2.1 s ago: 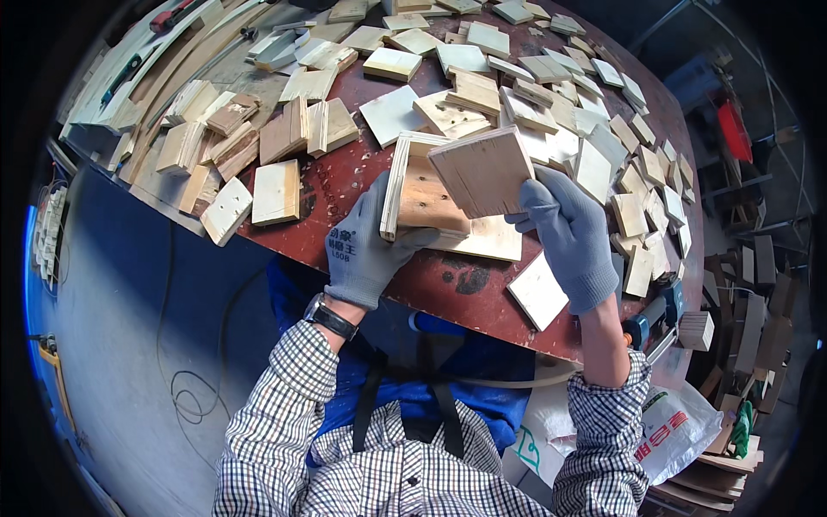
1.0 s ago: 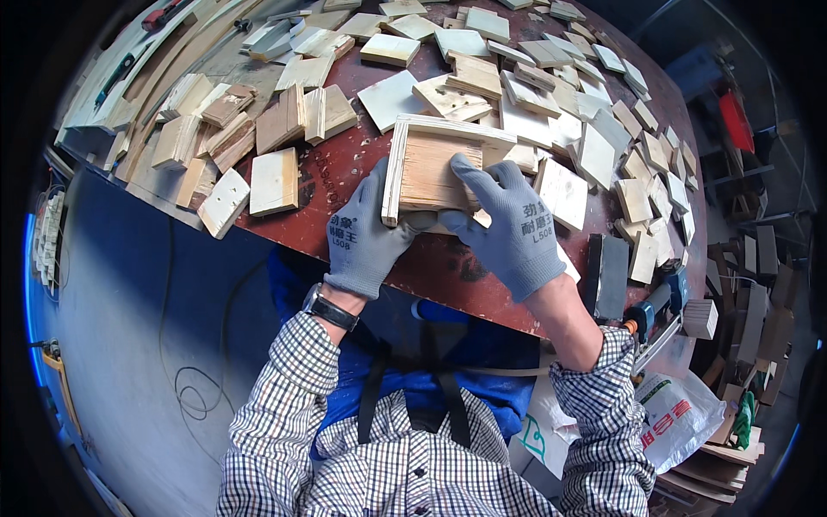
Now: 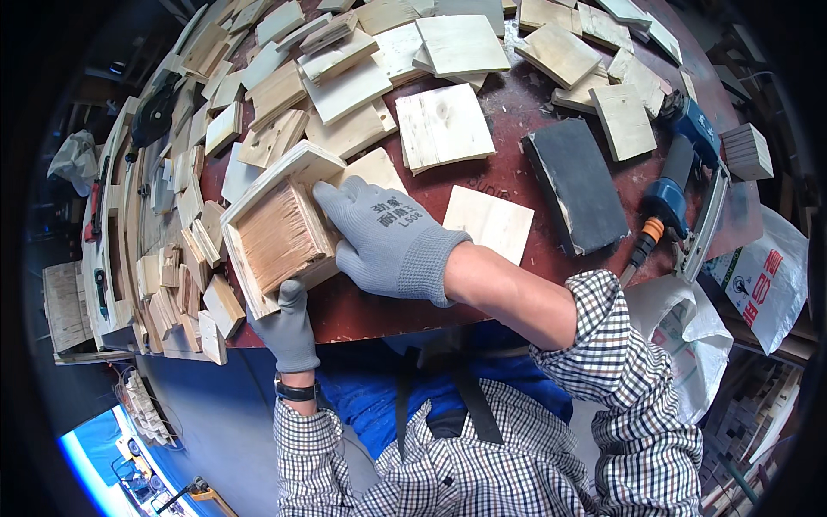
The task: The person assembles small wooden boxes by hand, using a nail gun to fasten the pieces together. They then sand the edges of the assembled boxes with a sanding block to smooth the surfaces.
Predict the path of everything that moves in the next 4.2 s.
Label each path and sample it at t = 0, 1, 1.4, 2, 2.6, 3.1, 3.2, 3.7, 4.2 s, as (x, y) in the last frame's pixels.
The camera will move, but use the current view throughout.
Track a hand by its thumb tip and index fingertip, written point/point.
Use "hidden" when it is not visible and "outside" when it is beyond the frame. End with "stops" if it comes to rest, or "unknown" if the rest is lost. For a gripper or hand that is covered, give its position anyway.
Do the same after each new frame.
brown plywood square: (278, 237) (310, 233) (303, 229) (299, 227) (297, 225) (291, 230) (290, 226) (281, 232) (290, 222)
left hand: (288, 280)/(258, 264) (335, 276)/(276, 247) (333, 274)/(265, 239) (323, 266)/(269, 242) (325, 261)/(270, 240) (314, 266)/(274, 252) (311, 265)/(273, 253) (292, 272)/(265, 261) (296, 266)/(273, 254)
right hand: (341, 243)/(326, 183) (382, 249)/(330, 178) (341, 206)/(339, 177) (343, 208)/(332, 184) (317, 198)/(327, 183) (318, 215)/(320, 195) (323, 211)/(320, 190) (346, 191)/(329, 173) (340, 182)/(343, 159)

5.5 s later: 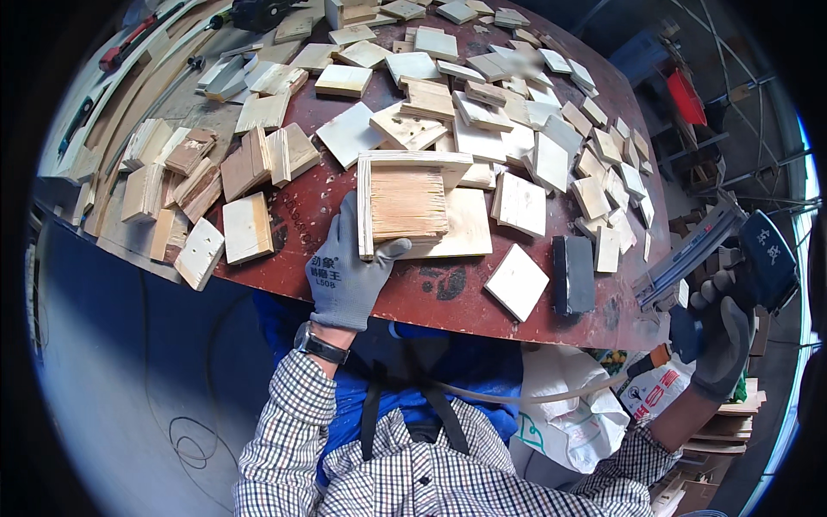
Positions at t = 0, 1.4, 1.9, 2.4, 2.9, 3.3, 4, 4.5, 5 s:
blue pneumatic nail gun: (730, 271) (502, 142) (499, 151) (486, 183) (474, 193) (669, 259) (632, 274) (639, 279) (639, 279)
left hand: (416, 244)/(356, 191) (420, 250)/(358, 199) (417, 246)/(359, 196) (422, 246)/(360, 192) (416, 245)/(357, 194) (407, 238)/(353, 190) (391, 243)/(347, 200) (319, 240)/(327, 185) (316, 234)/(336, 196)
right hand: (726, 298)/(720, 274) (504, 194)/(498, 179) (498, 199)/(492, 180) (474, 234)/(460, 206) (464, 245)/(457, 218) (657, 277)/(654, 253) (620, 281)/(649, 269) (601, 277)/(628, 248) (518, 315)/(535, 261)

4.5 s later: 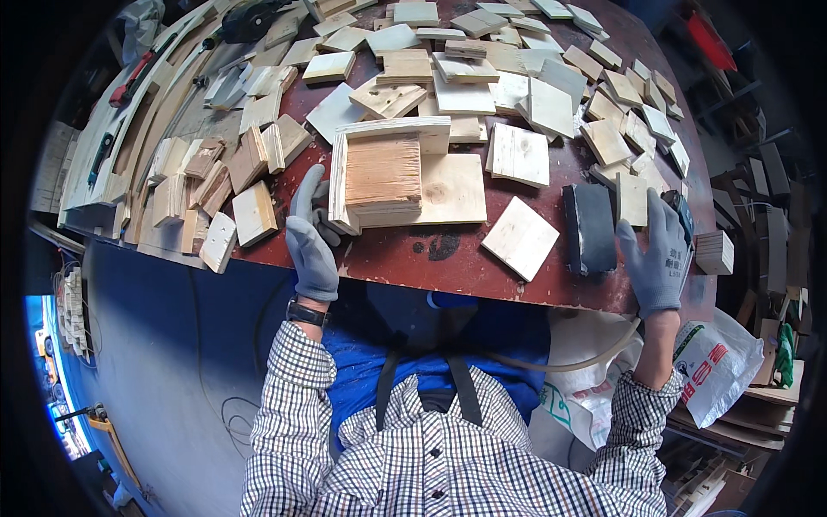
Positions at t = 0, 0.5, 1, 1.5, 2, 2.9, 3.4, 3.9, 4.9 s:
pale plywood square: (519, 238) (518, 240) (390, 158) (391, 169) (398, 169) (401, 175) (396, 175) (397, 176) (413, 178)
left hand: (293, 219)/(313, 168) (296, 214)/(322, 177) (393, 222)/(339, 169) (378, 222)/(344, 168) (395, 237)/(339, 171) (377, 237)/(348, 168) (372, 232)/(348, 169) (363, 232)/(347, 170) (399, 227)/(354, 171)
right hand: (624, 229)/(651, 193) (531, 277)/(542, 215) (433, 201)/(405, 124) (420, 211)/(391, 168) (460, 154)/(456, 104) (464, 172)/(480, 123) (455, 170)/(478, 123) (462, 185)/(471, 123) (464, 175)/(490, 121)

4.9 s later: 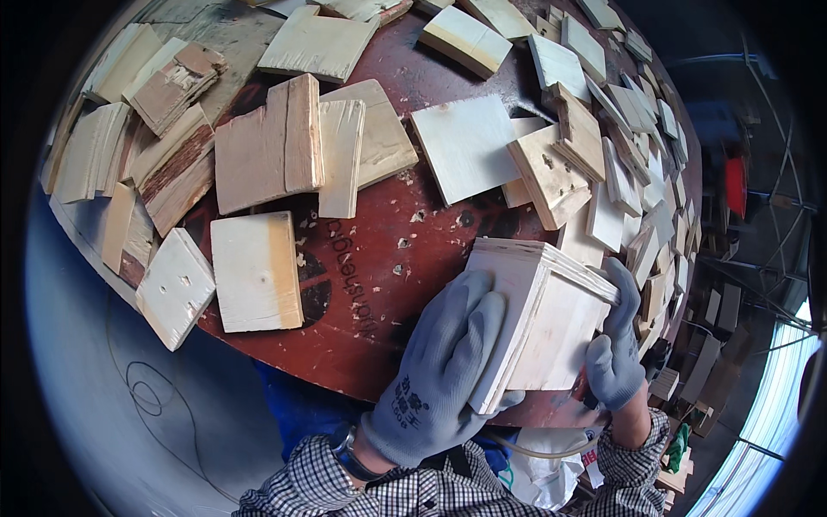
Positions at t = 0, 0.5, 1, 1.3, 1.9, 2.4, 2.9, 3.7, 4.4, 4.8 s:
pale plywood square: (556, 336) (537, 327) (481, 270) (488, 268) (466, 253) (506, 290) (521, 291) (499, 277) (530, 304) (532, 302)
blue pneumatic nail gun: (655, 358) (655, 358) (655, 358) (655, 358) (655, 358) (655, 358) (655, 358) (655, 358) (637, 353) (735, 420)
left hand: (520, 391)/(492, 289) (523, 387)/(480, 280) (462, 327)/(415, 248) (444, 313)/(405, 249) (455, 319)/(408, 259) (498, 351)/(442, 250) (504, 342)/(452, 246) (487, 335)/(431, 239) (516, 352)/(459, 252) (517, 348)/(462, 252)
right hand: (589, 342)/(615, 264) (567, 335)/(603, 262) (566, 301)/(576, 219) (545, 296)/(564, 209) (549, 284)/(564, 213) (670, 355)/(681, 321) (595, 431)/(647, 370) (652, 389)/(668, 366) (624, 351)/(626, 356) (725, 443)/(724, 416)

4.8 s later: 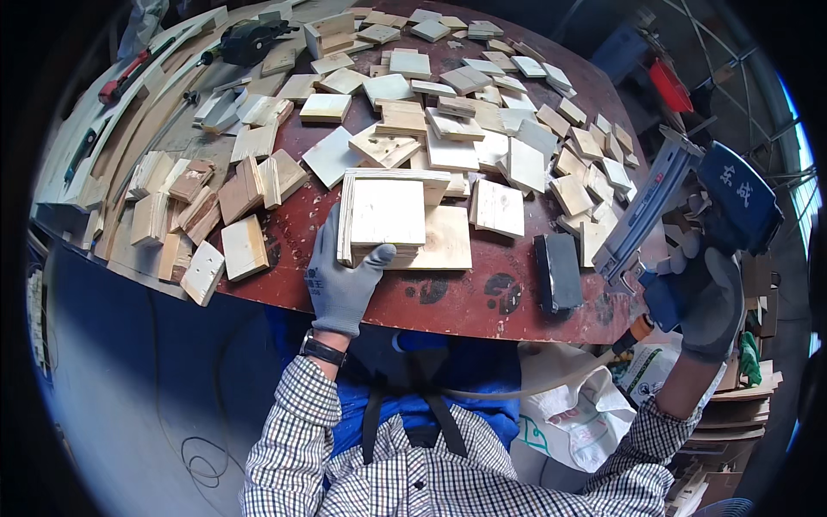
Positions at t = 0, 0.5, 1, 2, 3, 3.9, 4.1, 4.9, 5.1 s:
pale plywood square: (389, 212) (390, 211) (388, 210) (373, 210) (372, 213) (389, 209) (388, 210) (400, 208) (400, 208)
blue pneumatic nail gun: (704, 217) (484, 175) (478, 176) (449, 201) (454, 199) (483, 176) (477, 177) (653, 261) (645, 275)
right hand: (714, 246)/(692, 226) (477, 200)/(494, 220) (477, 206)/(480, 210) (450, 244)/(457, 248) (448, 253)/(444, 216) (476, 209)/(474, 206) (470, 215)/(470, 208) (641, 274)/(649, 247) (635, 277)/(663, 258)

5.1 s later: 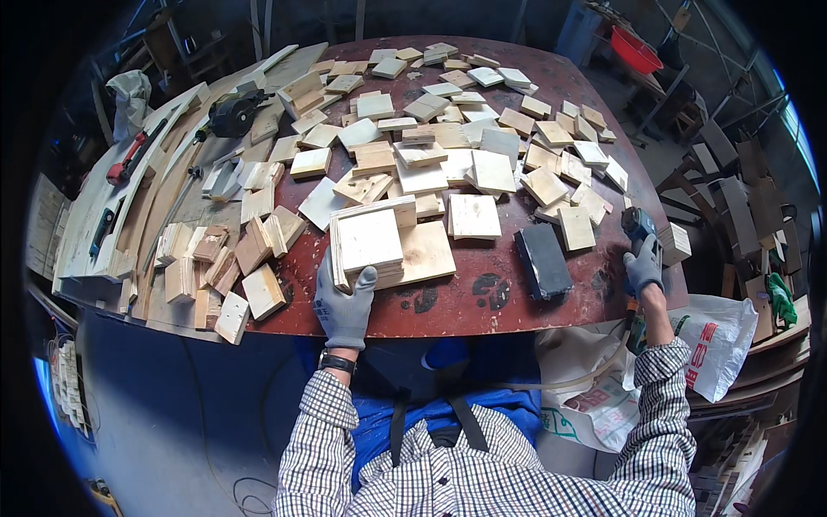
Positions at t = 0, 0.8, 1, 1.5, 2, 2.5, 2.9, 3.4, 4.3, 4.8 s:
pale plywood square: (370, 240) (370, 240) (365, 236) (414, 261) hidden hidden hidden hidden hidden hidden
stacked plywood block: (372, 253) (372, 253) (362, 250) (408, 264) (339, 355) (355, 385) (369, 378) (370, 359) (381, 370) (351, 369)
blue pneumatic nail gun: (640, 243) (625, 251) stops
black sanding block: (543, 261) (543, 261) (543, 261) (543, 261) (543, 261) (536, 244) (517, 289) (424, 341) (411, 299) (411, 368)
left hand: (375, 270)/(331, 249) (322, 278)/(316, 262) (322, 278)/(325, 269) (328, 307)/(302, 263) (307, 339)/(363, 312) (327, 351)/(376, 314) (317, 391)/(344, 318) (378, 407)/(312, 315) (394, 422)/(323, 319) (345, 404)/(324, 319)
right hand: (630, 248)/(653, 221) (414, 257)/(431, 238) (363, 254)/(395, 229) (436, 267)/(444, 240) (500, 275)/(535, 230) (529, 259)/(553, 223) (514, 293)/(525, 247) (430, 371)/(432, 319) (419, 336)/(419, 267) (426, 424)/(410, 357)

